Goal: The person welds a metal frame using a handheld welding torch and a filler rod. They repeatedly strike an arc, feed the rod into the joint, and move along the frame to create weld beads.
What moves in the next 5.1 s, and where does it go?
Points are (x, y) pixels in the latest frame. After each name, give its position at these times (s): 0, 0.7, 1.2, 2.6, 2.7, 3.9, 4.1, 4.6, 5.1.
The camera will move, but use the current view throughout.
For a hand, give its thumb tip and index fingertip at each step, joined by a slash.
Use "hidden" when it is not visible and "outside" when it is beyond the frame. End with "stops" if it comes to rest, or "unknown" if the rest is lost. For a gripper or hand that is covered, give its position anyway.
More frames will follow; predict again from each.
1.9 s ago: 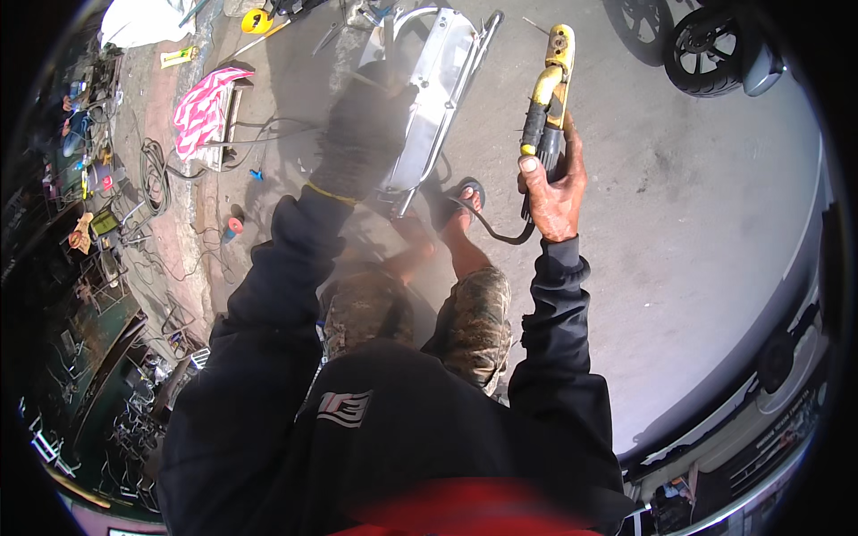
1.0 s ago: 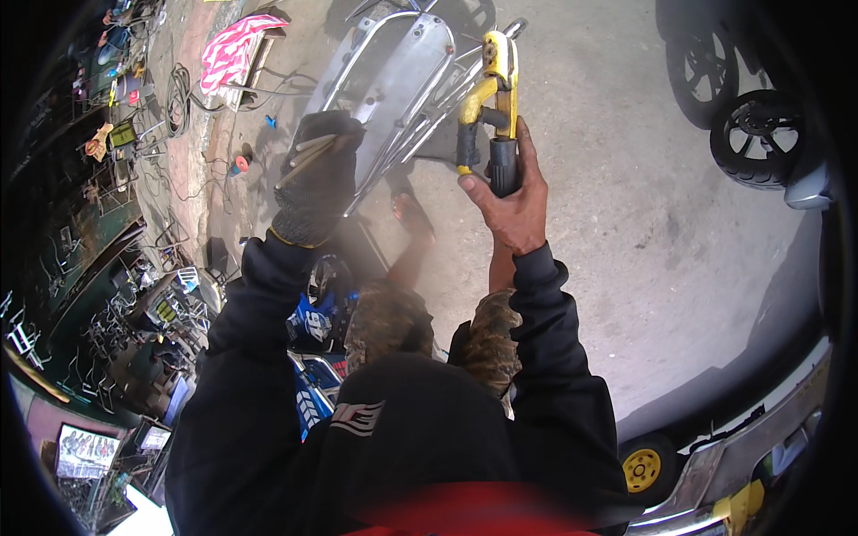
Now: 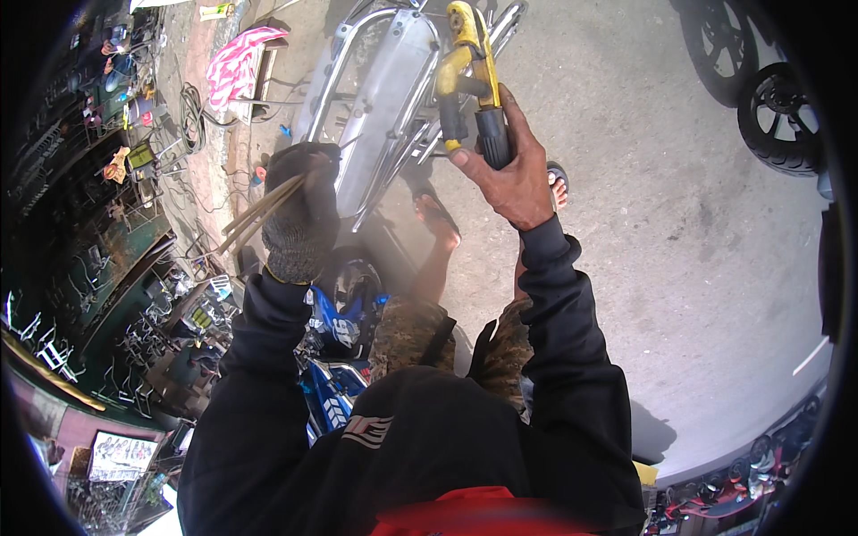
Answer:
yellow electrode holder: (476, 83) (475, 80) (484, 76) (497, 72) (497, 72) (483, 70) (482, 68) (482, 71) (480, 76)
right hand: (450, 155)/(498, 91) (451, 149)/(494, 87) (463, 142)/(498, 85) (490, 134)/(515, 79) (490, 135)/(515, 80) (474, 134)/(504, 73) (473, 133)/(504, 76) (474, 136)/(507, 77) (469, 142)/(504, 79)

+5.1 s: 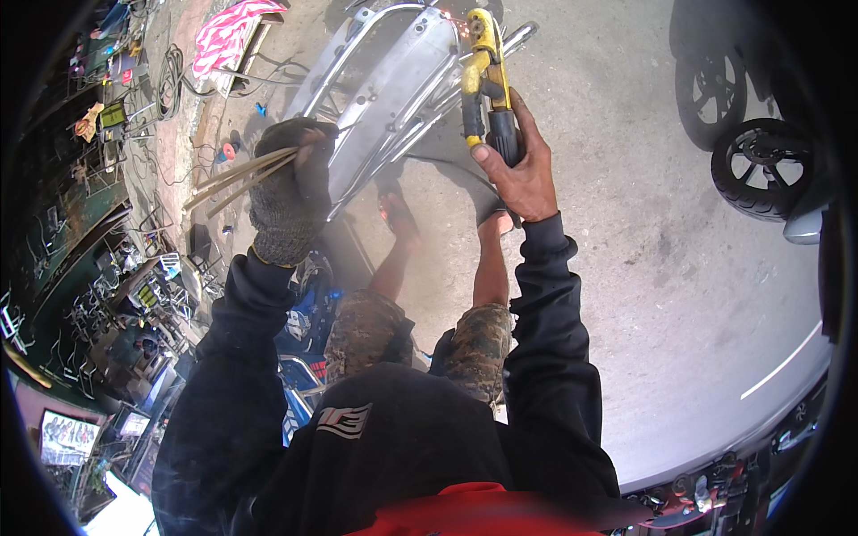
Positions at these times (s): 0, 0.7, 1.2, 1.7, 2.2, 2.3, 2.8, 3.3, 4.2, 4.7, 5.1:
yellow electrode holder: (488, 87) (487, 86) (487, 88) (486, 87) (485, 88) (484, 89) (482, 90) (489, 101) (478, 92) (494, 90) (527, 175)
bunch of welding rods: (251, 172) (249, 171) (249, 171) (248, 172) (248, 171) (247, 172) (245, 173) (244, 174) (243, 176) (244, 172) (275, 101)
short welding rod stub: (457, 20) (458, 20) (459, 20) (459, 20) (458, 19) (457, 20) hidden hidden hidden (477, 14) (541, 101)
left hand: (320, 137)/(311, 136) (322, 137)/(309, 139) (321, 140)/(310, 137) (310, 144)/(303, 131) (313, 143)/(309, 140) (314, 146)/(311, 140) (315, 143)/(310, 139) (312, 144)/(303, 139) (313, 140)/(303, 138) (320, 147)/(316, 134) (330, 129)/(333, 112)
right hand: (467, 148)/(506, 94) (469, 145)/(503, 93) (465, 150)/(502, 97) (464, 147)/(502, 94) (461, 152)/(506, 93) (460, 153)/(505, 94) (457, 152)/(499, 100) (456, 153)/(502, 96) (454, 153)/(498, 100) (464, 156)/(508, 99) (503, 205)/(519, 181)

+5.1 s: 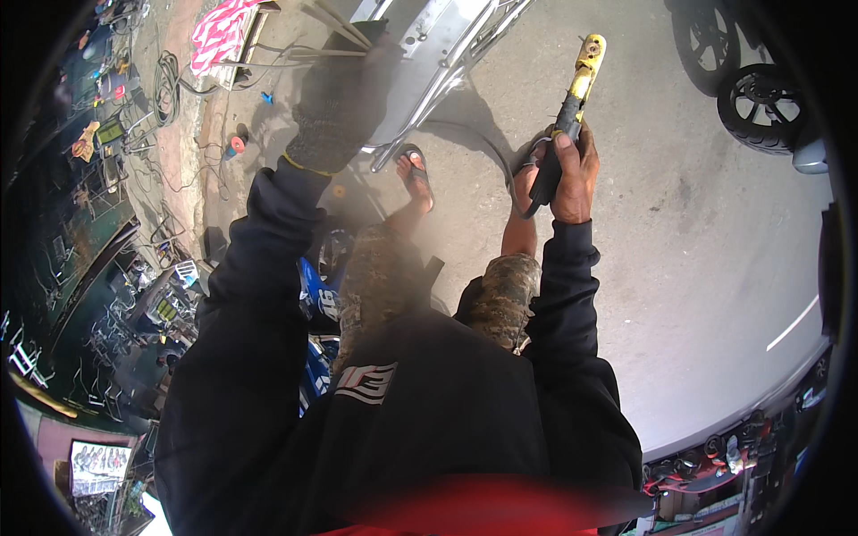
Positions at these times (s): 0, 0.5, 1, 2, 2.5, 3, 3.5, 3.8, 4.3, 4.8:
yellow electrode holder: (572, 107) (578, 275) (533, 311) (588, 277) (546, 250) (527, 259) (525, 252) (520, 246) (519, 240) (525, 264)
bunch of welding rods: (328, 38) hidden hidden outside (570, 55) (584, 85) (585, 102) (578, 103) (562, 84) outside
long welding rod: hidden hidden hidden (488, 71) (553, 134) (608, 185) (608, 196) (598, 181) (587, 163) (616, 159)
short welding rod stub: (581, 38) (616, 253) hidden hidden hidden hidden (516, 210) (516, 210) (516, 210) hidden
left hand: (389, 63)/(391, 47) (402, 38)/(404, 9) (411, 43)/(414, 10) (462, 18)/outside (605, 68)/(622, 59) (615, 134)/(616, 129) (607, 139)/(625, 136) (605, 147)/(616, 135) (581, 137)/(585, 117) outside
right hand: (560, 131)/(561, 118) (544, 282)/(558, 271) (515, 308)/(519, 308) (565, 274)/(579, 267) (507, 283)/(520, 238) (491, 295)/(507, 252) (489, 287)/(492, 243) (483, 278)/(484, 239) (483, 266)/(477, 235) (518, 283)/(505, 255)

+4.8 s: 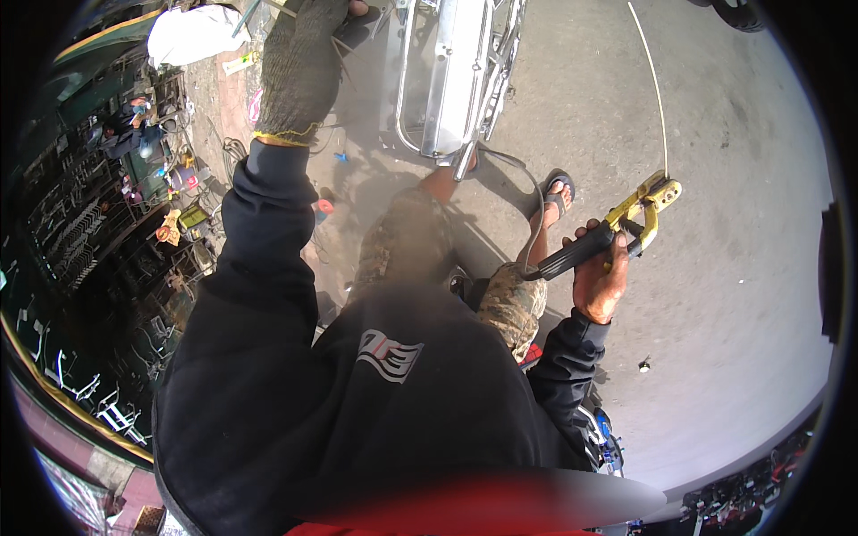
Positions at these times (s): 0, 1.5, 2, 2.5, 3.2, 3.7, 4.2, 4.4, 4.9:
yellow electrode holder: (623, 221) (653, 237) (650, 120) (670, 115) (635, 85) (623, 79) (633, 81) (633, 71) (639, 63)
bunch of welding rods: (279, 11) (331, 111) (310, 121) (312, 89) (299, 113) stops
long welding rod: (656, 83) (633, 53) (586, 0) outside outside outside outside outside outside
left hand: (331, 4)/outside (374, 100)/(370, 93) (363, 100)/(360, 94) (362, 77)/(357, 77) (363, 84)/(355, 86) (358, 88)/(355, 89) (359, 86)/(355, 87) stops
right hand: (622, 241)/(602, 220) (571, 269)/(658, 231) (582, 189)/(666, 123) (615, 175)/(679, 116) (592, 148)/(652, 83) (583, 141)/(639, 75) (599, 143)/(643, 78) (598, 133)/(644, 69) (607, 125)/(650, 60)

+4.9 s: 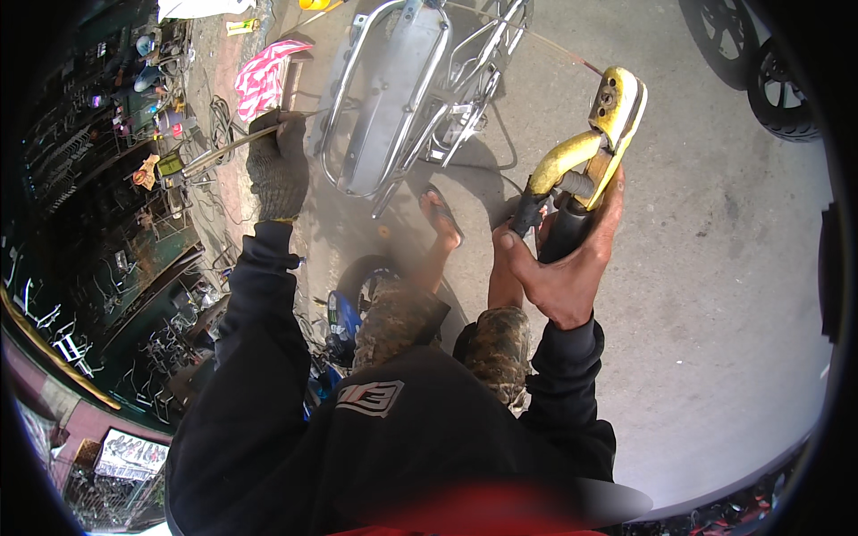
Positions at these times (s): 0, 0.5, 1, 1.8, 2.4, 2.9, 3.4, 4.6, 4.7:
yellow electrode holder: (586, 161) (571, 144) (575, 148) (562, 161) stops
long welding rod: (527, 31) (508, 25) (511, 26) (506, 34) (505, 36) (512, 37) stops
right hand: (506, 230)/(608, 156) (501, 223)/(607, 146) (500, 222)/(607, 144) (487, 229)/(601, 157) (488, 232)/(593, 152) (494, 231)/(596, 158) (492, 227)/(591, 151) stops

